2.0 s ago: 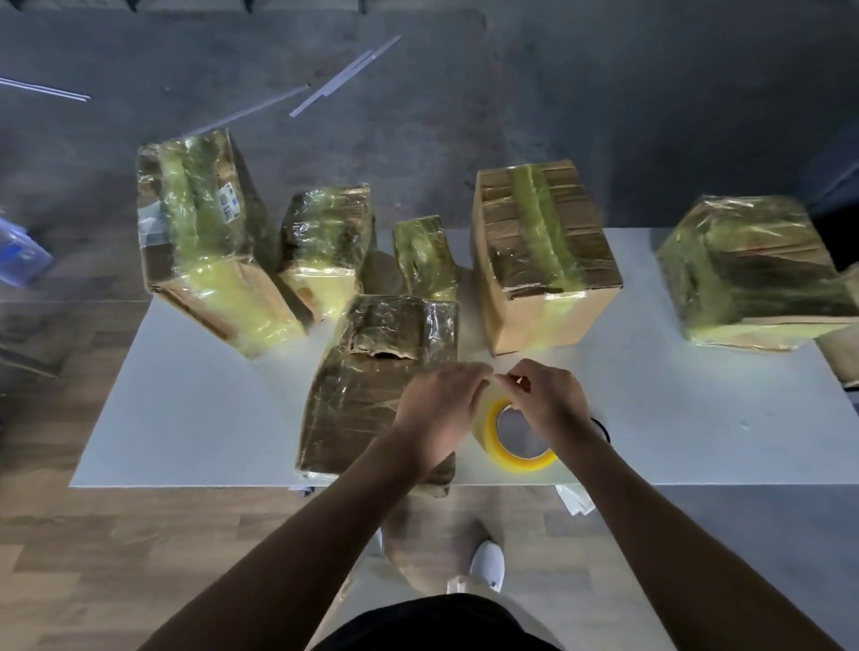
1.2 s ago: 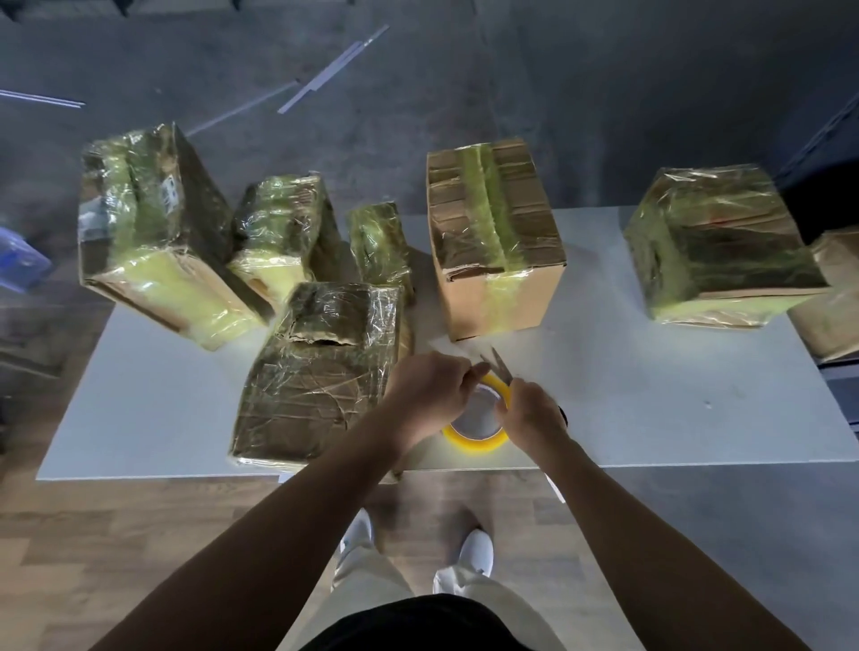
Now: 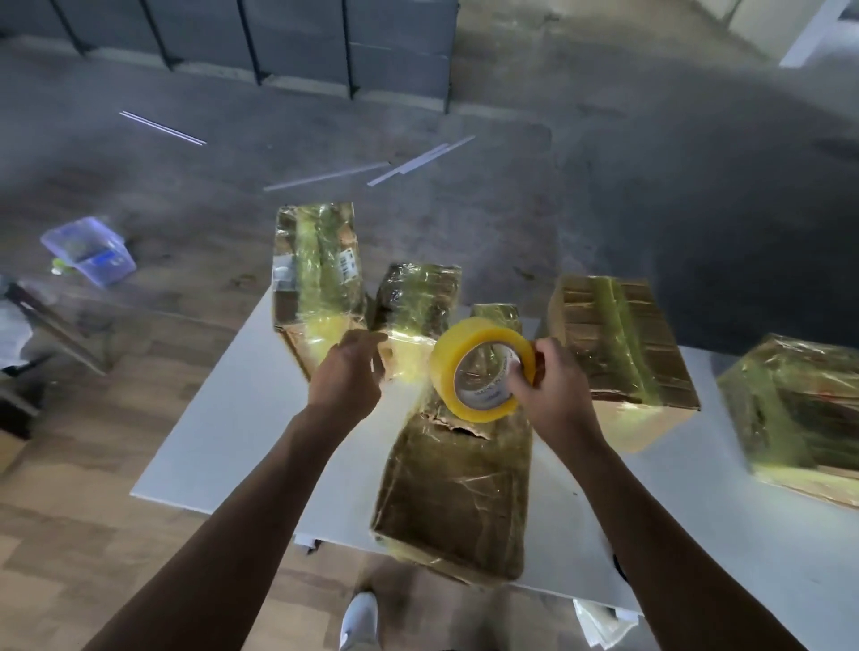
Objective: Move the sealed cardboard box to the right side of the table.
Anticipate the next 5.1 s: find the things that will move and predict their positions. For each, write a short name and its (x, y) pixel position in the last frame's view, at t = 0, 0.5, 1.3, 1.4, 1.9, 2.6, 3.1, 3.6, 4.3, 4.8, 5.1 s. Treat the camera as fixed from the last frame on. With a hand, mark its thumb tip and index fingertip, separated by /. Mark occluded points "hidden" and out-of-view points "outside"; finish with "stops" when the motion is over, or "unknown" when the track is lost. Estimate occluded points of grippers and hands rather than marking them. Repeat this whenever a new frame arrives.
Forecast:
yellow packing tape roll: (482, 369) (437, 346) (438, 344) (442, 347) (467, 355) (500, 371) (497, 411) (474, 417) (451, 412) stops
left hand: (373, 368)/(384, 341) (398, 355)/(410, 362) (403, 337)/(403, 337) (403, 337)/(402, 338) (428, 344)/(430, 344) (431, 347)/(426, 336) (403, 387)/(393, 372) (378, 393)/(383, 395) (396, 414)/(392, 416) (431, 452)/(426, 460) (411, 437)/(414, 442)
right hand: (509, 362)/(523, 363) (466, 353)/(488, 326) (466, 367)/(482, 315) (468, 368)/(483, 315) (488, 374)/(502, 328) (498, 393)/(501, 342) (485, 432)/(474, 374) (471, 429)/(455, 386) (443, 419)/(431, 385) stops

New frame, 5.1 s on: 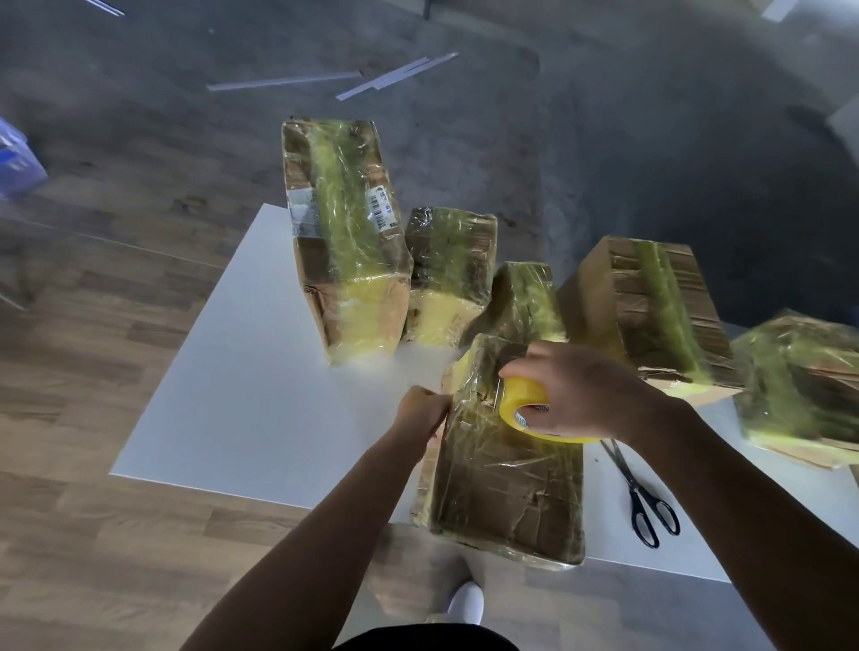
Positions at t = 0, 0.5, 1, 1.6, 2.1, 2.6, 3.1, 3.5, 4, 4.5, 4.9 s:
yellow packing tape roll: (542, 405) (562, 403) (586, 420) (629, 423) (636, 431) (671, 455) (652, 466) (621, 464) (630, 435) (599, 406) (578, 403)
taped cardboard box with torn patch: (503, 452) (513, 456) (513, 460) (522, 463) (527, 463) (530, 460) (525, 458) (525, 457) (580, 470) (556, 465) (506, 455)
left hand: (446, 409)/(451, 415) (475, 376)/(460, 385) (485, 382)/(451, 382) (510, 391)/(461, 345) (527, 422)/(525, 408) (546, 450)/(523, 400) (571, 470)/(568, 405) (578, 468)/(560, 437) (580, 434)/(592, 378) (515, 419)/(524, 367) (469, 417)/(474, 365)
right hand: (511, 402)/(493, 361) (562, 417)/(568, 354) (602, 428)/(570, 357) (641, 432)/(619, 367) (643, 442)/(632, 389) (663, 469)/(652, 415) (640, 471)/(630, 424) (621, 462)/(601, 424) (636, 441)/(624, 396) (603, 424)/(625, 365) (584, 408)/(575, 341)

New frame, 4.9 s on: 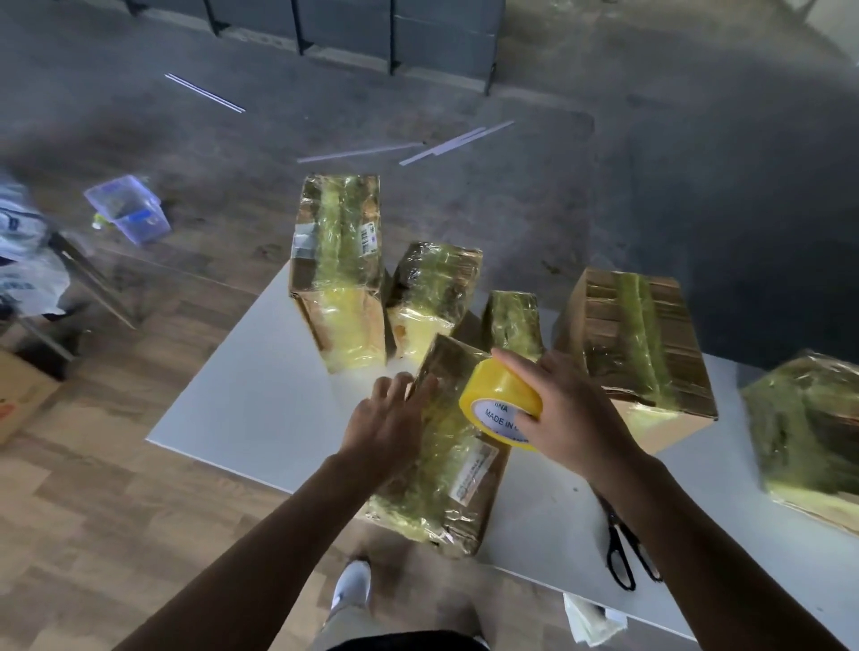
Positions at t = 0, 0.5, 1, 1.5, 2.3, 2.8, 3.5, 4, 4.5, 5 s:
yellow packing tape roll: (503, 403) (520, 393) (531, 418) (562, 442) (572, 451) (563, 471) (559, 466) (517, 390) (518, 406) (474, 401)
taped cardboard box with torn patch: (439, 447) (447, 444) (446, 445) (453, 443) (455, 445) (451, 439) (450, 431) (439, 433) (443, 448) (426, 451)
left hand: (420, 416)/(430, 370) (408, 450)/(433, 393) (430, 437)/(433, 405) (444, 441)/(453, 410) (498, 444)/(502, 392) (514, 465)/(481, 406) (492, 449)/(504, 398) (447, 392)/(470, 349) (407, 398)/(426, 361) (401, 416)/(414, 374)
right hand: (514, 410)/(498, 344) (541, 407)/(525, 342) (546, 422)/(511, 364) (560, 439)/(535, 377) (578, 447)/(548, 390) (563, 469)/(541, 414) (563, 469)/(542, 413) (515, 410)/(536, 351) (531, 413)/(519, 355) (490, 422)/(491, 360)

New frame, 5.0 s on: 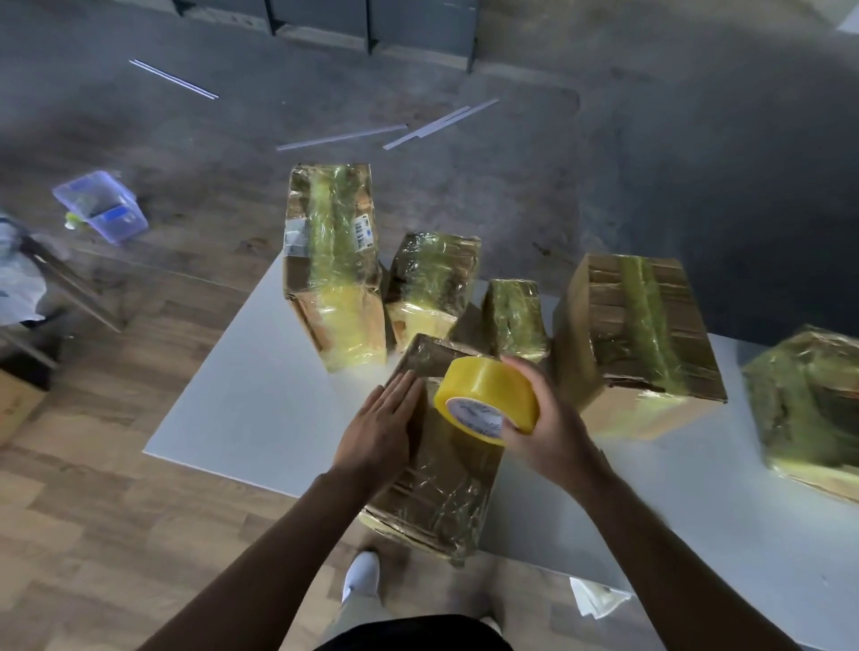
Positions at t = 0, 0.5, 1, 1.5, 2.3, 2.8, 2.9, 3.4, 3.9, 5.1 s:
yellow packing tape roll: (485, 399) (535, 412) (541, 405) (587, 454) (562, 458) (562, 458) (565, 458) (546, 400) (534, 395) (529, 389)
taped cardboard box with torn patch: (436, 450) (431, 446) (445, 445) (452, 444) (450, 443) (451, 443) (449, 442) (494, 440) (454, 428) (437, 422)
left hand: (408, 415)/(419, 372) (464, 446)/(448, 387) (476, 439)/(450, 387) (483, 434)/(461, 388) (502, 445)/(483, 406) (517, 459)/(505, 393) (510, 458)/(503, 391) (467, 417)/(482, 360) (417, 394)/(438, 347) (437, 424)/(438, 395)
right hand: (501, 419)/(502, 356) (553, 420)/(534, 354) (560, 416)/(536, 353) (607, 448)/(564, 398) (569, 456)/(550, 404) (564, 456)/(550, 404) (563, 456)/(552, 403) (550, 411)/(544, 346) (549, 389)/(525, 343) (548, 395)/(530, 343)

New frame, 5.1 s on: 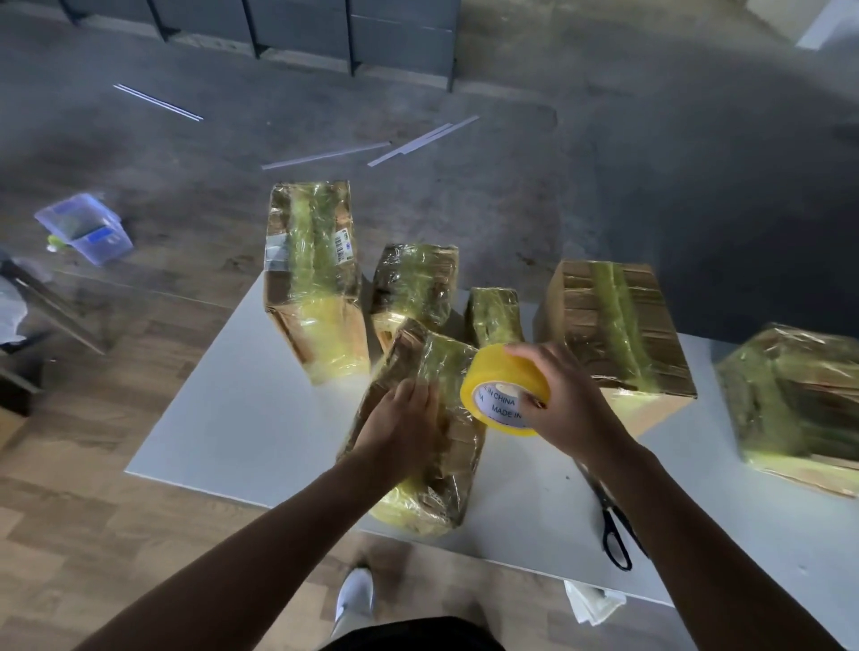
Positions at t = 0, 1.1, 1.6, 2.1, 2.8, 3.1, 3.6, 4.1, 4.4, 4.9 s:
yellow packing tape roll: (505, 391) (538, 430) (537, 430) (512, 400) (484, 410) (491, 409) (517, 417) (532, 426) (532, 437) (527, 447)
taped cardboard box with torn patch: (419, 427) (421, 421) (415, 414) (470, 442) (428, 439) (421, 437) (426, 440) (423, 437) stops
left hand: (419, 429)/(420, 401) (460, 422)/(458, 392) (473, 460)/(465, 387) (450, 427)/(458, 372) (376, 430)/(385, 381) (384, 427)/(389, 389) (400, 452)/(410, 386) (415, 432)/(413, 408) (425, 441)/(445, 392) (435, 456)/(458, 397)
right hand: (522, 396)/(503, 346) (552, 430)/(518, 383) (554, 437)/(526, 387) (510, 409)/(529, 346) (501, 426)/(472, 364) (509, 415)/(481, 354) (521, 424)/(491, 378) (537, 421)/(498, 381) (530, 435)/(502, 391) (531, 443)/(501, 403)

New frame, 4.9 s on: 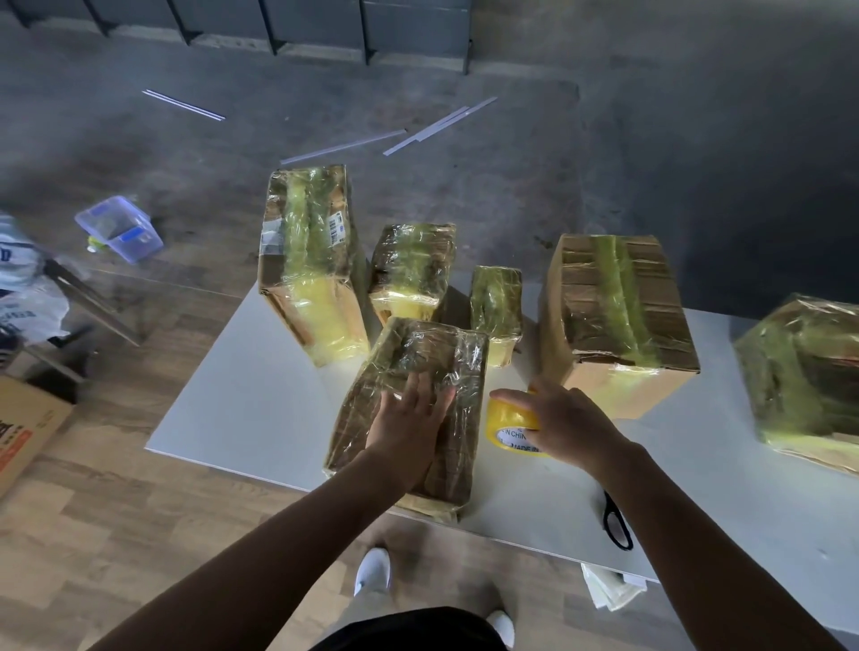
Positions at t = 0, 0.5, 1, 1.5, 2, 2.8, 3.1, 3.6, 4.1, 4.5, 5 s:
black-handled scissors: (611, 501) (611, 501) (611, 501) (611, 501) (615, 489) (579, 453) (567, 425) (530, 405) (534, 397) (539, 396) (544, 396)
left hand: (426, 433)/(449, 375) (457, 445)/(457, 383) (484, 475)/(452, 394) (463, 487)/(453, 438) (542, 504)/(544, 493) (531, 474)/(524, 444) (525, 480)/(521, 444) (558, 435)/(547, 427) (427, 528)/(470, 447) (436, 483)/(466, 423) (455, 370)/(466, 355)
right hand: (521, 420)/(492, 380) (514, 425)/(490, 381) (508, 440)/(500, 389) (553, 464)/(562, 417) (613, 500)/(624, 485) (579, 466)/(569, 453) (562, 447)/(559, 435) (532, 439)/(517, 409) (519, 441)/(542, 396) (521, 425)/(541, 385) (531, 425)/(541, 396)

